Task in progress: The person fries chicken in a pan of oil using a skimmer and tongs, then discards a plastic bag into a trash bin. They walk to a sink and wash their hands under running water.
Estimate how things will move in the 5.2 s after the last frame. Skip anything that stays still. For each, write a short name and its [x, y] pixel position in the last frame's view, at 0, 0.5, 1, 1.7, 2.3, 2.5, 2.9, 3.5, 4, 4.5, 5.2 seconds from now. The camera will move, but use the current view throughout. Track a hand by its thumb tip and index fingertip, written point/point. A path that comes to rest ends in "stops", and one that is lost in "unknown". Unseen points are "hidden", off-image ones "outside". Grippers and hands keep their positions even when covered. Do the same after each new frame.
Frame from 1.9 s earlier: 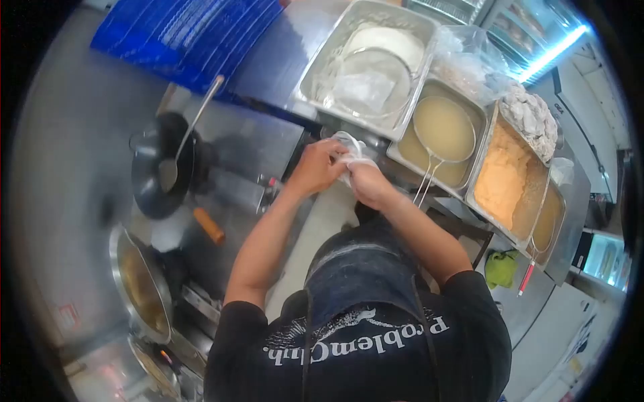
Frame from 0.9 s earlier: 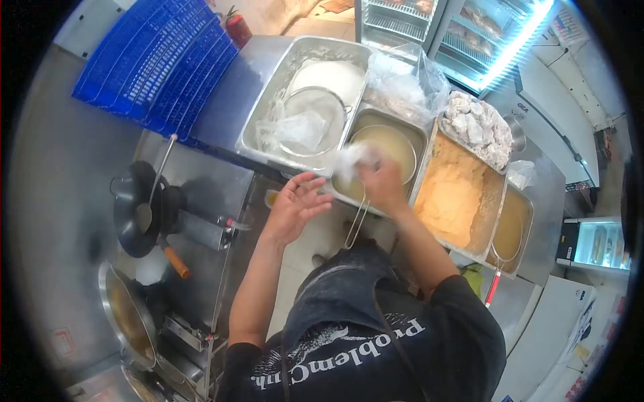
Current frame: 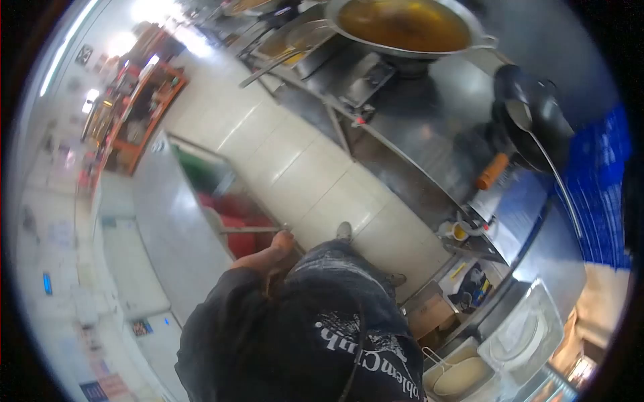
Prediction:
small mesh skimmer with wire handle: hidden [310, 38] [310, 38] [310, 38] [307, 39] [291, 37] [300, 39] [282, 34] [293, 44] [282, 35] outside

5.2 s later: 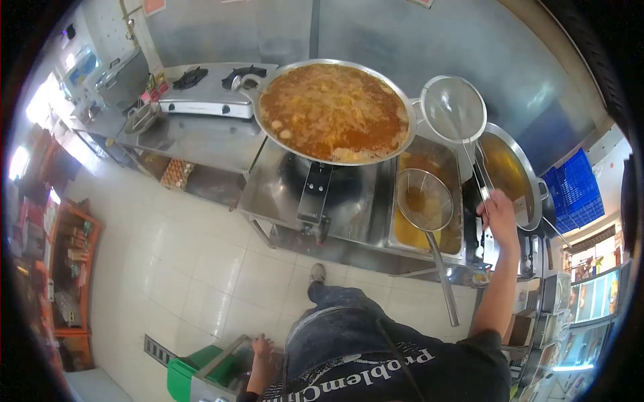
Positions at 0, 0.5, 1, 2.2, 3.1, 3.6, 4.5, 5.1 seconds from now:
small mesh skimmer with wire handle: [455, 113] [383, 84] [367, 119] [348, 98] [389, 76] [371, 101] [331, 111] [341, 106]
left hand: [263, 332]/[266, 334] [247, 307]/[249, 309] [238, 309]/[233, 305] [227, 285]/[229, 293] [227, 284]/[228, 287] [223, 262]/[225, 265] [213, 272]/[216, 273] [226, 289]/[221, 288]
right hand: [488, 201]/[484, 196] [432, 115]/[434, 116] [395, 128]/[400, 130] [413, 125]/[416, 129] [466, 122]/[471, 127] [418, 126]/[422, 128] [357, 123]/[362, 129] [372, 123]/[376, 128]

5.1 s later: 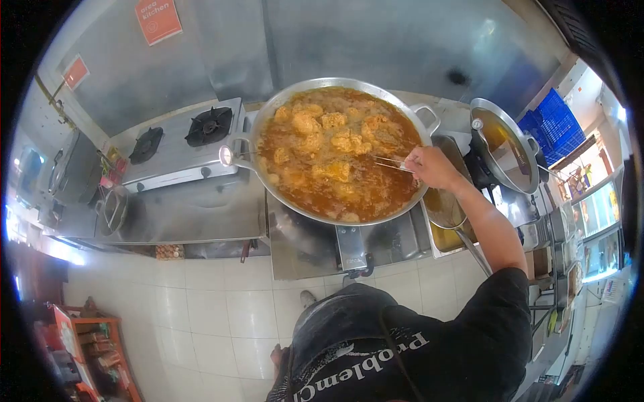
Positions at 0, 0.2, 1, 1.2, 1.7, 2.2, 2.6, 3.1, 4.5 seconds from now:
small mesh skimmer with wire handle: [378, 160] [377, 150] [395, 143] [405, 136] [421, 116] [420, 106] [469, 141] [448, 197] hidden
left hand: [288, 347]/[281, 347] [288, 345]/[280, 344] [281, 336]/[282, 338] [289, 343]/[284, 341] [283, 333]/[284, 335] [291, 340]/[287, 338] [289, 331]/[284, 328] [287, 326]/[282, 328] outside
right hand: [408, 165]/[410, 167] [425, 167]/[426, 167] [469, 184]/[474, 186] [487, 192]/[484, 179] [493, 182]/[490, 166] [479, 159]/[482, 164] [505, 208]/[500, 202] [477, 231]/[476, 230] [213, 368]/[213, 362]

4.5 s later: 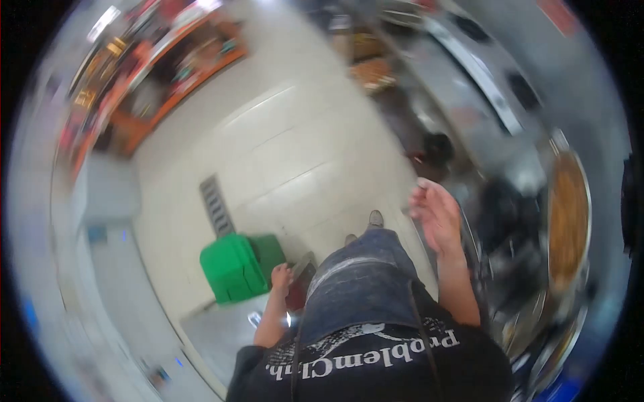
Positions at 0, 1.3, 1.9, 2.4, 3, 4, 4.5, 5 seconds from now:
left hand: [285, 263]/[286, 263] [325, 239]/[332, 235] [295, 243]/[304, 239] [199, 258]/[209, 261] [215, 273]/[217, 265] [220, 261]/[226, 254] [220, 266]/[222, 258] [215, 259]/[217, 255]
right hand: [435, 191]/[419, 183] [193, 157]/[197, 156] [182, 201]/[183, 197] [204, 265]/[212, 262] [207, 269]/[215, 267] [211, 254]/[213, 263] [208, 258]/[212, 261] [209, 253]/[212, 254]

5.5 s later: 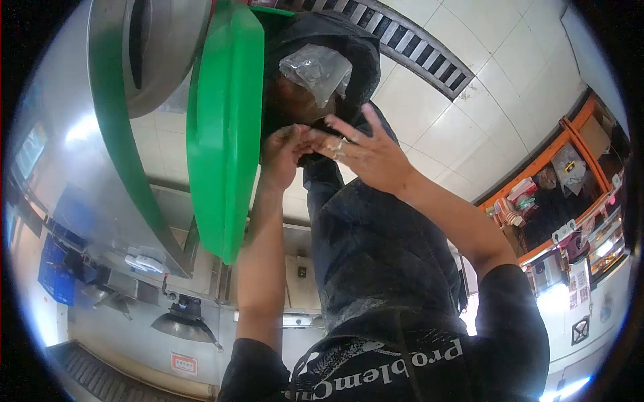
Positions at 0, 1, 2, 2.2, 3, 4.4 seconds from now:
left hand: [297, 125]/[308, 134] [315, 177]/[298, 148] [355, 226]/[338, 212] [397, 223]/[382, 211] unknown
right hand: [343, 163]/[322, 151] [287, 171]/[278, 161] unknown

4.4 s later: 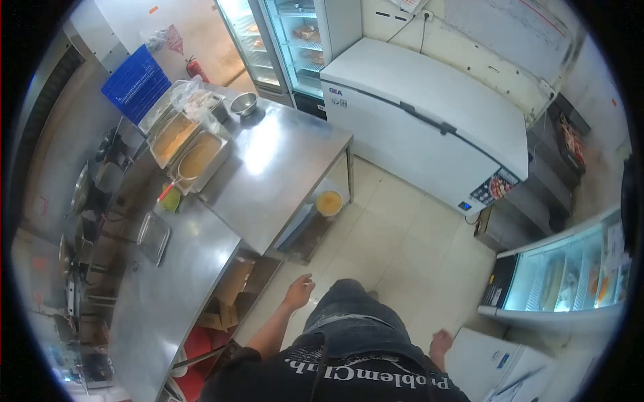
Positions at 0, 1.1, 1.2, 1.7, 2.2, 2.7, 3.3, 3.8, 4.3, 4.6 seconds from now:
left hand: [312, 284]/[309, 276] [323, 96]/[316, 96] [316, 94]/[309, 95] [248, 66]/[243, 69] [219, 59]/[216, 61] [199, 62]/[196, 64] [206, 68]/[206, 70] [230, 47]/[230, 49] [273, 20]/[273, 22] [285, 24]/[284, 26]
right hand: [437, 334]/[440, 331] [370, 48]/[369, 47] [349, 41]/[346, 40] [262, 28]/[259, 31] [233, 36]/[231, 40] [216, 42]/[217, 45] [250, 30]/[252, 32] [268, 35]/[267, 37] [279, 40]/[280, 42] [315, 7]/[317, 9]

